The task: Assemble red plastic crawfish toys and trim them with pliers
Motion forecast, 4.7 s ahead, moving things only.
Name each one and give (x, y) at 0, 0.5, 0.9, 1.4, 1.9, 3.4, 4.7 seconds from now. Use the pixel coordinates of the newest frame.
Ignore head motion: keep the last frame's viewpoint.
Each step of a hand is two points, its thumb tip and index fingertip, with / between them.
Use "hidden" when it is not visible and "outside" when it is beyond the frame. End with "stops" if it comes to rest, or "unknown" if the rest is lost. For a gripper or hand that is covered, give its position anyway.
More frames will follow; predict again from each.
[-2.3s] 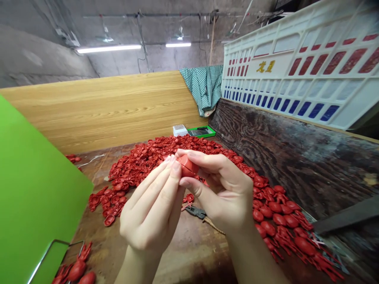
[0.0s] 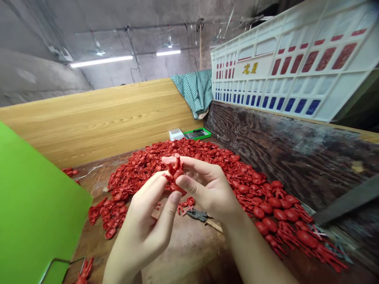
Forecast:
red plastic crawfish toy: (176, 177) (171, 192) (168, 192) (178, 190) (180, 189) (180, 234) (170, 240)
left hand: (183, 198)/(190, 178) (184, 211)/(160, 151) (184, 193)/(178, 170) (199, 203)/(180, 161) (195, 195)/(190, 196) (176, 238)/(183, 218) (153, 207)/(168, 227)
right hand: (173, 186)/(166, 162) (167, 197)/(162, 189) (164, 196)/(159, 192) (176, 190)/(169, 183) (194, 171)/(175, 172) (185, 240)/(183, 234) (187, 250)/(187, 263)

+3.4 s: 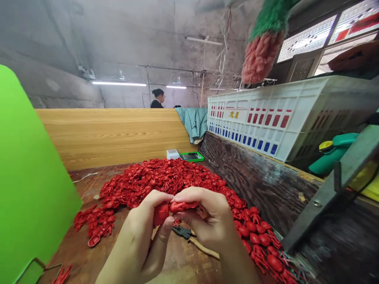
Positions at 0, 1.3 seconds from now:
red plastic crawfish toy: (173, 209) (166, 213)
left hand: (170, 215)/(176, 200) (159, 193)/(165, 211)
right hand: (175, 213)/(175, 206) (177, 210)/(174, 229)

